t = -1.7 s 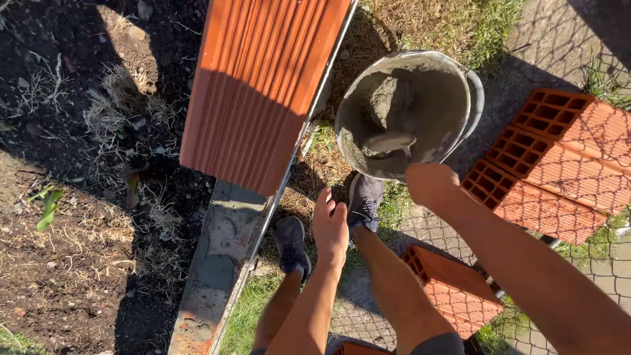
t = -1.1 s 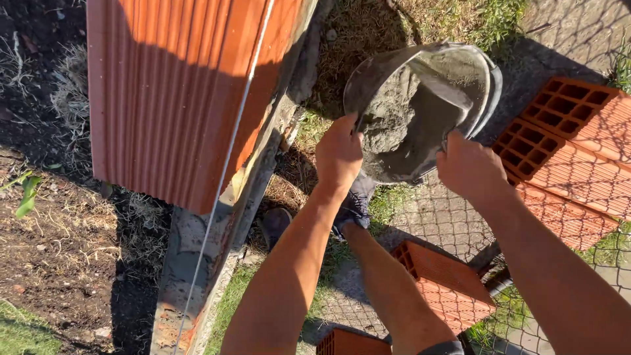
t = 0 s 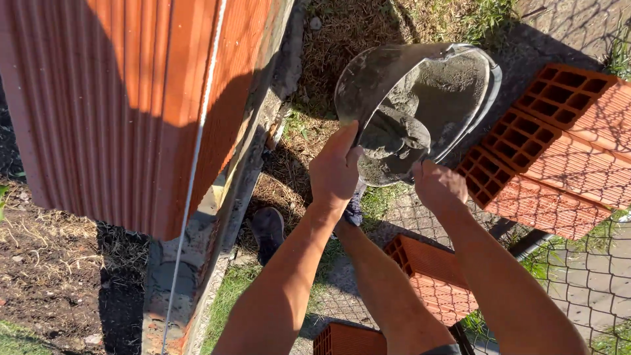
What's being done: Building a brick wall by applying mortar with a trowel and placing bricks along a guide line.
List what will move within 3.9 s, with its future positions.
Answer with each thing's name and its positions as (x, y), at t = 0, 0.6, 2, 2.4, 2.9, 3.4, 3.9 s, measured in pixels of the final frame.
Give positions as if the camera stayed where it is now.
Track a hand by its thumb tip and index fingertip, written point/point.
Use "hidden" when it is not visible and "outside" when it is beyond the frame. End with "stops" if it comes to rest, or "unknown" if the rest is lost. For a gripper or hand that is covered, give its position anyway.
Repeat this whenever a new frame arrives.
steel trowel with wooden handle: (414, 140) (377, 149) (153, 249) (276, 251) (418, 80) (445, 89) (391, 137)
grey mortar bucket: (416, 113) (393, 97) (388, 95) (388, 95) (388, 95) (417, 105) (412, 103)
left hand: (360, 148)/(357, 125) (318, 160)/(307, 130) unknown
right hand: (413, 165)/(426, 179) (397, 179)/(394, 201) (184, 272)/(175, 290) (305, 300)/(299, 303) (426, 144)/(438, 135) (460, 126)/(476, 128) (401, 166)/(407, 177)

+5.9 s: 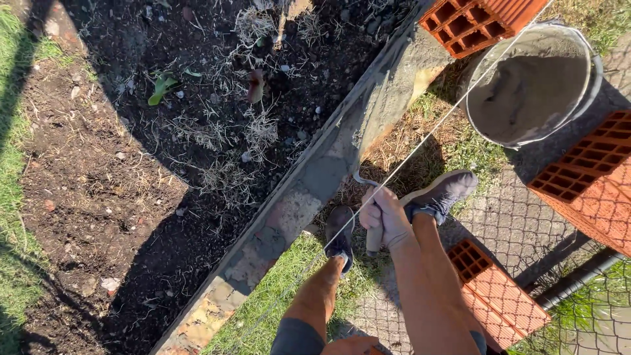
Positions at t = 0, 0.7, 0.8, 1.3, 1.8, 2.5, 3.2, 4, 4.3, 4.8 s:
steel trowel with wooden handle: (363, 148) (576, 91) (572, 64) (554, 115) (563, 100) (526, 136) (549, 131) (361, 199) (333, 181) (366, 201)
grey mortar bucket: (530, 86) (530, 86) (530, 86) (560, 99) (550, 104) (559, 101) (537, 85) stops
right hand: (376, 188)/(370, 203) (572, 147)/(577, 136) (574, 119)/(579, 109) (549, 152)/(548, 150) (546, 146)/(551, 140) (536, 155)/(539, 165) (549, 174)/(543, 185) (369, 240)/(363, 257) (348, 214)/(339, 229) (387, 248)/(387, 266)

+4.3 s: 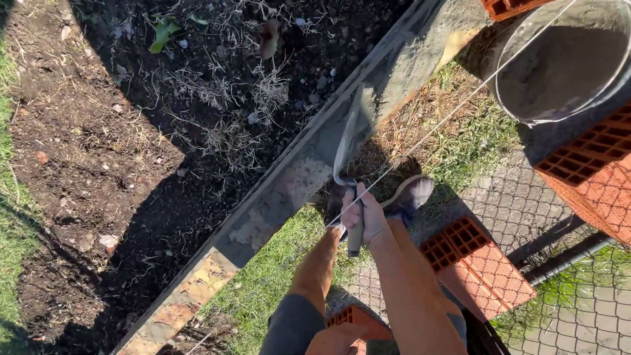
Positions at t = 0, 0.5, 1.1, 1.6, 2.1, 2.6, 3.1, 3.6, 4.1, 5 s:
steel trowel with wooden handle: (347, 148) (382, 170) (583, 126) (534, 58) (559, 100) (566, 105) (630, 97) (571, 97) (545, 97) (463, 180)
grey mortar bucket: (562, 59) (562, 59) (562, 59) (587, 56) (611, 59) (623, 57) (629, 61) outside outside (578, 64)
left hand: (355, 345)/(367, 328) (354, 340)/(371, 327) (488, 161)/(485, 148) (526, 48)/(535, 22) (560, 58)/(568, 40) (578, 51)/(583, 36) (584, 68)/(593, 49) (567, 69)/(590, 43) (548, 62)/(550, 40) (360, 328)/(369, 302)
right hand: (359, 183)/(350, 196) (399, 218)/(398, 236) (569, 164)/(558, 160) (533, 122)/(546, 94) (588, 152)/(580, 126) (585, 141)/(576, 126) outside/(625, 126) (594, 122)/(585, 130) (550, 134)/(547, 136) (460, 234)/(459, 247)

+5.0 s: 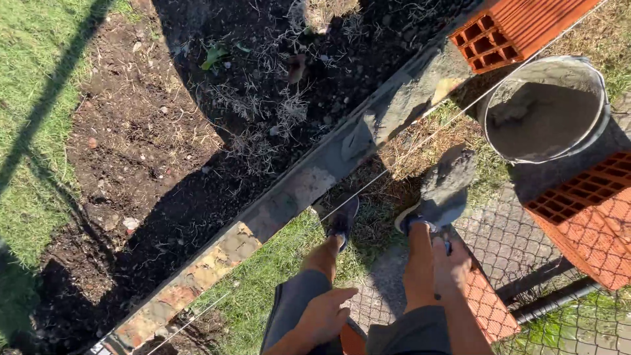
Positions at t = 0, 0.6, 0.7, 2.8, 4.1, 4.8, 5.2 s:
steel trowel with wooden handle: (445, 195) (424, 194) (435, 194) (452, 198) (412, 109) (374, 138) (355, 157)
left hand: (346, 312)/(356, 292) (351, 338)/(363, 317) (350, 338)/(363, 317) (362, 350)/(378, 329) (309, 353)/(323, 328) outside/(324, 335) outside/(325, 336)
right hand: (439, 240)/(438, 252) (418, 230)/(418, 244) (428, 233)/(428, 243) (440, 235)/(432, 225) (366, 142)/(391, 138) (329, 169)/(353, 166) (311, 188)/(342, 186)

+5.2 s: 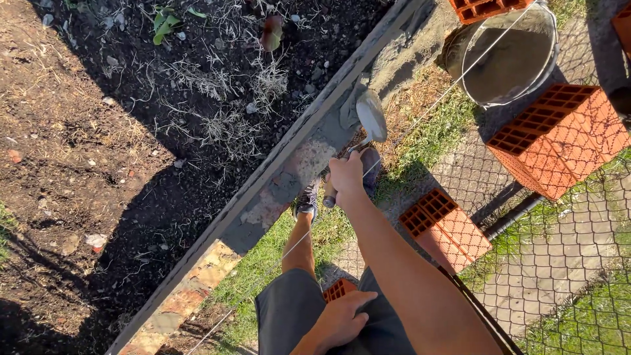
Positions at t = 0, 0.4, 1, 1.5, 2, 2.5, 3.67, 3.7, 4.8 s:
steel trowel with wooden handle: (371, 120) (358, 133) (451, 31) (410, 66) (356, 143) (403, 15) (351, 117) (349, 119) (464, 81)
left hand: (364, 315)/(375, 293) (365, 317)/(376, 295) (358, 317)/(367, 292) (360, 317)/(372, 293) (362, 319)/(373, 296) (352, 318)/(362, 293) (361, 312)/(370, 288) (360, 312)/(370, 288) (484, 213)/(487, 208)
right hand: (333, 159)/(357, 152) (325, 173)/(349, 164) (398, 90)/(406, 79) (369, 125)/(384, 111) (324, 185)/(346, 175) (409, 82)/(414, 78) (379, 158)/(379, 154) (378, 161)/(378, 158) (506, 130)/(495, 119)

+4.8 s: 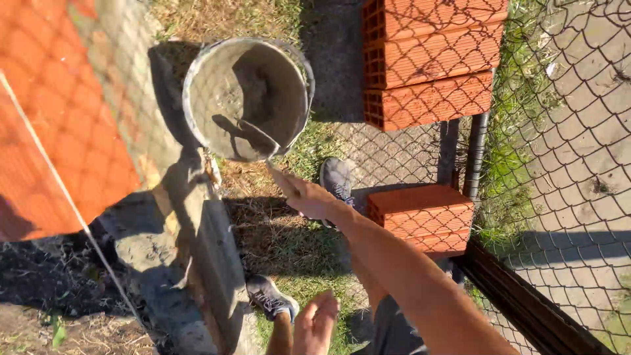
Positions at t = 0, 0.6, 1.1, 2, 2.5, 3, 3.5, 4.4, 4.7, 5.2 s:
steel trowel with wooden handle: (256, 136) (253, 108) stops
ribbed orange hollow brick: (430, 102) (437, 105) (418, 128) (410, 197) (411, 320) outside outside (100, 329) (105, 313) (110, 301)
left hand: (333, 306)/(336, 293) (396, 94)/(377, 100) (369, 92)/(356, 113) (293, 215)/(287, 227) outside/(275, 350) outside outside outside outside outside/(116, 354)
right hand: (291, 195)/(284, 178) (492, 84)/(499, 86) (487, 156)/(479, 158) (557, 178)/(515, 172) (527, 274)/(467, 245) outside outside outside (5, 324)/outside (21, 315)/(5, 248)

